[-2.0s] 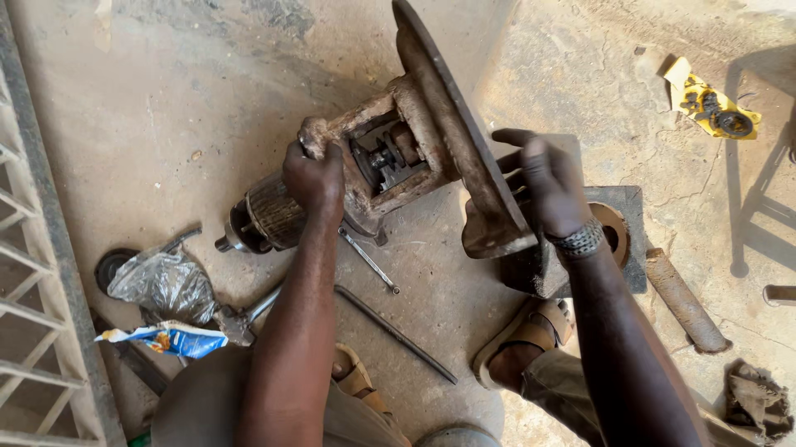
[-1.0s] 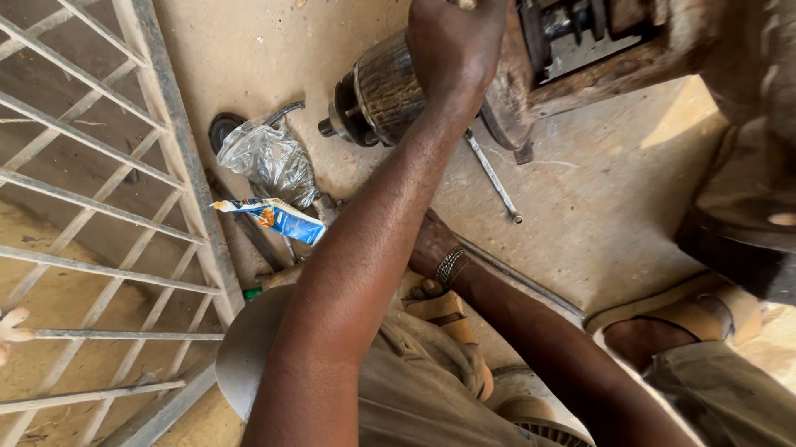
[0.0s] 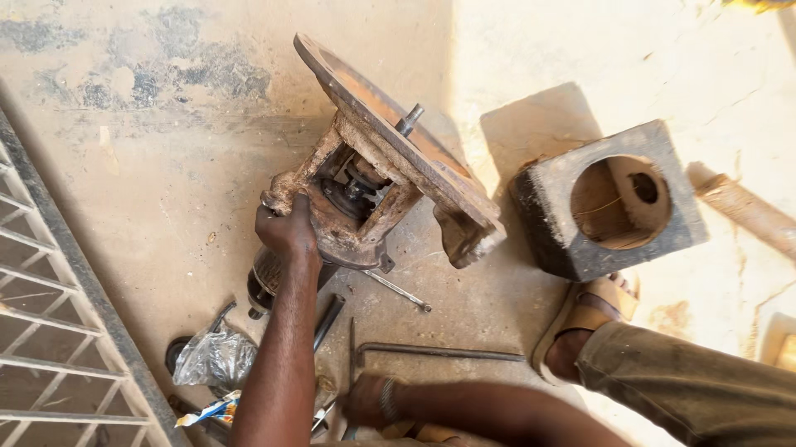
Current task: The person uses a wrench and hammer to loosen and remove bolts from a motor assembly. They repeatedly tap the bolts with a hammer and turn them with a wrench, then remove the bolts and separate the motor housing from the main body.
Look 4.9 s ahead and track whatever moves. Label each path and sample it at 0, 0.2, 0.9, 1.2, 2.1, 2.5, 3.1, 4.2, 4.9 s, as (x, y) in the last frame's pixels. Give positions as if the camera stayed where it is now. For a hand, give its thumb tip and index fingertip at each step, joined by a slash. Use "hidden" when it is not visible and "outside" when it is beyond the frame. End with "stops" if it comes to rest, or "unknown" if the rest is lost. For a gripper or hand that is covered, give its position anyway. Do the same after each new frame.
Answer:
steel chisel: hidden (436, 349) (412, 219) (456, 159) (470, 164) (478, 157) (472, 147) stops
left hand: (300, 194)/(265, 197) (305, 192)/(276, 197) (297, 195)/(279, 193) (299, 198)/(278, 195) (303, 198)/(277, 200) (304, 200)/(285, 203) (304, 192)/(284, 199) (349, 240)/(293, 212) (355, 238)/(289, 216)
right hand: (353, 413)/(362, 406) (462, 356)/(457, 343) (441, 200)/(438, 199) (429, 166)/(426, 170) (475, 137)/(477, 146) (500, 128)/(503, 135) (494, 185)/(472, 181) (440, 319)/(442, 305) (440, 333)/(442, 319)

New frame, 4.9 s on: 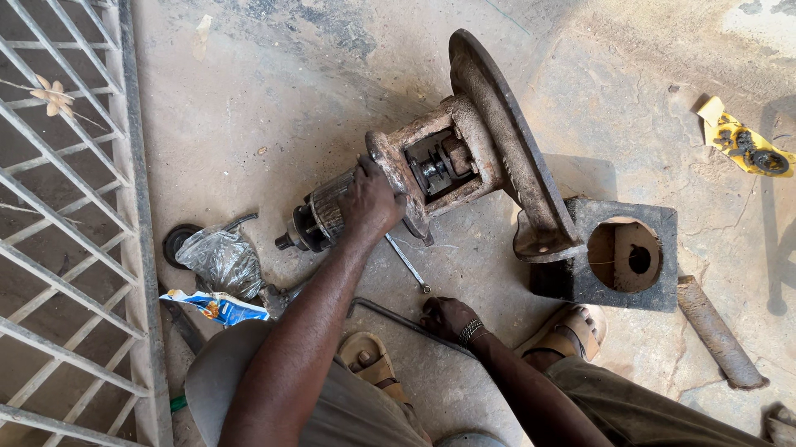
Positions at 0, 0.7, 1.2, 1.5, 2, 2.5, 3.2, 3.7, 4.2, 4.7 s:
rusty motor assembly: (435, 168) (438, 170) (441, 176) (433, 160) (430, 152) stops
black box with round hole: (616, 255) (616, 255) (616, 255) (616, 255) (616, 255) (616, 255) (571, 249) (564, 228) stops
steel chisel: (496, 185) (496, 185) (496, 185) (496, 185) (523, 187) (561, 166) (574, 147) stops
left hand: (404, 199)/(357, 156) (405, 194)/(356, 147) (410, 184)/(371, 153) (393, 157)/(357, 141) (384, 145)/(351, 135) (381, 145)/(346, 133) (385, 143)/(351, 131) (390, 142)/(348, 127) (353, 150)/(315, 113) (372, 191)/(369, 171)
right hand: (422, 320)/(426, 309) (426, 317)/(427, 309) (440, 296)/(444, 291) (467, 285)/(473, 273) (448, 192)/(473, 163) (483, 206)/(503, 169) (538, 292)/(549, 261) (525, 276)/(539, 244) (426, 332)/(429, 310) (400, 316)/(405, 309)

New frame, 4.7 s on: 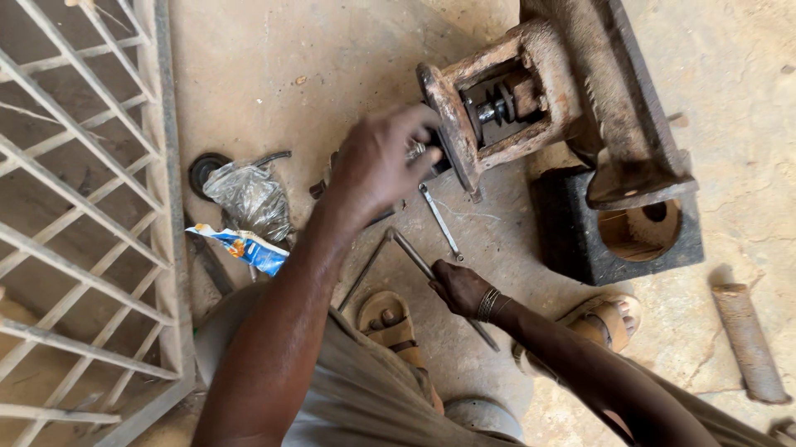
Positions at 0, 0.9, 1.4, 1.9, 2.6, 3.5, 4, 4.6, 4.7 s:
L-shaped metal rod: (438, 281) (243, 165) (264, 57) (183, 159) (275, 195) (452, 45) (415, 38) (396, 21) (399, 27)
metal-handled hammer: (343, 243) (343, 243) (343, 243) (343, 243) (445, 294) (515, 250) (550, 121) stops
left hand: (433, 149)/(435, 126) (271, 195)/(296, 165) (323, 117)/(344, 102) (271, 196)/(273, 144) outside outside/(389, 25) outside/(363, 31) outside/(347, 15) outside/(348, 20)
right hand: (429, 281)/(434, 275) (363, 265)/(354, 243) (412, 271)/(404, 257) (378, 289)/(369, 277) (434, 301)/(440, 289) (481, 270)/(486, 244) (519, 154)/(591, 112) (519, 155)/(588, 98) (522, 158)/(588, 104)

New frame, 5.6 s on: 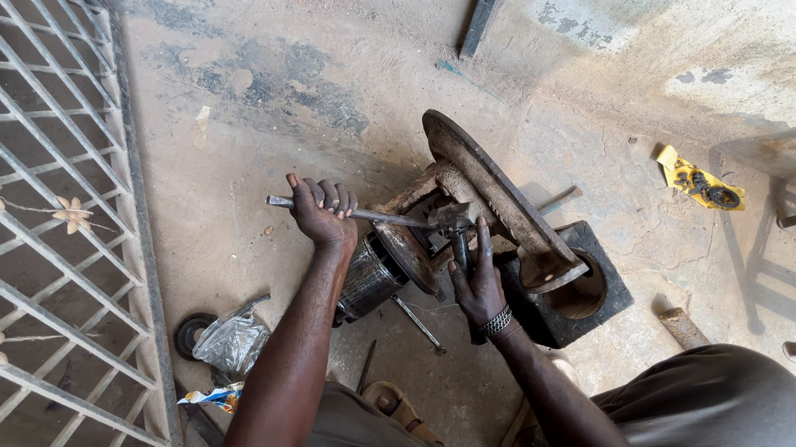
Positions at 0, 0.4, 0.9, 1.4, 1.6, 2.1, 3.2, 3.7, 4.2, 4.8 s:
L-shaped metal rod: (353, 212) (353, 214) (347, 206) (355, 212) (359, 221) (347, 226) (349, 232) (343, 230) (346, 229) (281, 235)
metal-handled hammer: (460, 248) (467, 240) (469, 248) (455, 234) (457, 216) (458, 211) (464, 232) (457, 237) (475, 227) (456, 352)
left hand: (287, 177)/(315, 204) (287, 180)/(313, 206) (273, 172)/(304, 197) (295, 182)/(319, 209) (306, 196)/(328, 222) (284, 207)/(310, 230) (285, 205)/(312, 231) (276, 203)/(304, 229) (279, 202)/(306, 229) (174, 185)/(227, 237)
right hand: (452, 262)/(489, 218) (457, 253)/(496, 212) (464, 264)/(502, 218) (451, 251)/(483, 200) (456, 234)/(481, 181) (455, 227)/(472, 171) (463, 251)/(491, 198) (457, 262)/(483, 206) (464, 244)/(504, 193) (476, 365)/(449, 342)

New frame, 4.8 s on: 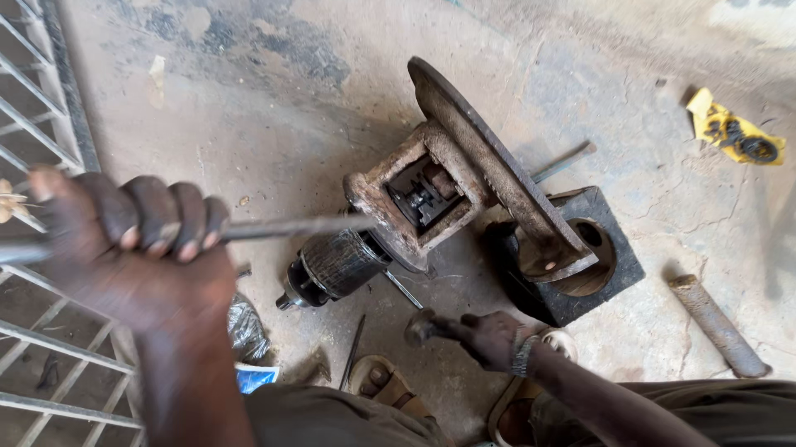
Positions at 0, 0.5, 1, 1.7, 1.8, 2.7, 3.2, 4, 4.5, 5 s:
L-shaped metal rod: (224, 232) (261, 421) outside (295, 430) stops
metal-handled hammer: (448, 329) (338, 362) (306, 363) stops
silver wrench: (403, 291) (403, 291) (403, 291) (353, 313) (369, 299) (456, 213) (439, 239) (460, 170) (437, 232) (393, 148)
left hand: (50, 190)/(139, 249) (267, 341)/(259, 375) (294, 401)/(302, 426) (321, 340)/(301, 311) (352, 295)/(332, 271) (388, 209)/(410, 185) (387, 206)/(406, 190) (385, 177)/(400, 157) (383, 198)/(406, 191) (389, 193)/(393, 156)
right hand: (470, 339)/(442, 316) (354, 378)/(323, 366) (364, 354)/(353, 341) (378, 337)/(366, 324) (376, 319)/(365, 315) (450, 208)/(442, 208) (423, 233)/(423, 213) (425, 164)/(427, 161) (432, 237)/(427, 230) (393, 161)/(397, 159)

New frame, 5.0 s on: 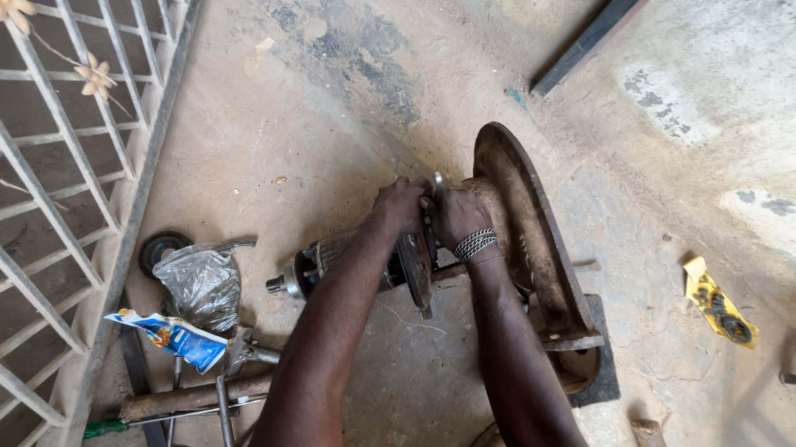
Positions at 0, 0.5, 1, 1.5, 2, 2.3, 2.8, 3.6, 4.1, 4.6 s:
silver wrench: (438, 189) (451, 270) (454, 270) (455, 181) (453, 271) (451, 276) (471, 266) (453, 274) (452, 205) (460, 265)
left hand: (415, 226)/(432, 197) (416, 227)/(433, 230) (417, 228)/(429, 230) (428, 220)/(435, 199) (412, 224)/(433, 228) (419, 229)/(433, 229) (420, 230)/(431, 223) (419, 230)/(432, 231) (421, 225)/(433, 208) (424, 229)/(436, 230)
right hand: (435, 198)/(437, 199) (447, 271)/(443, 266) (448, 271)/(445, 264) (442, 191)/(444, 195) (449, 272)/(446, 266) (448, 277)/(444, 269) (450, 247)/(445, 246) (446, 272)/(445, 268) (437, 212)/(438, 215) (451, 258)/(449, 257)

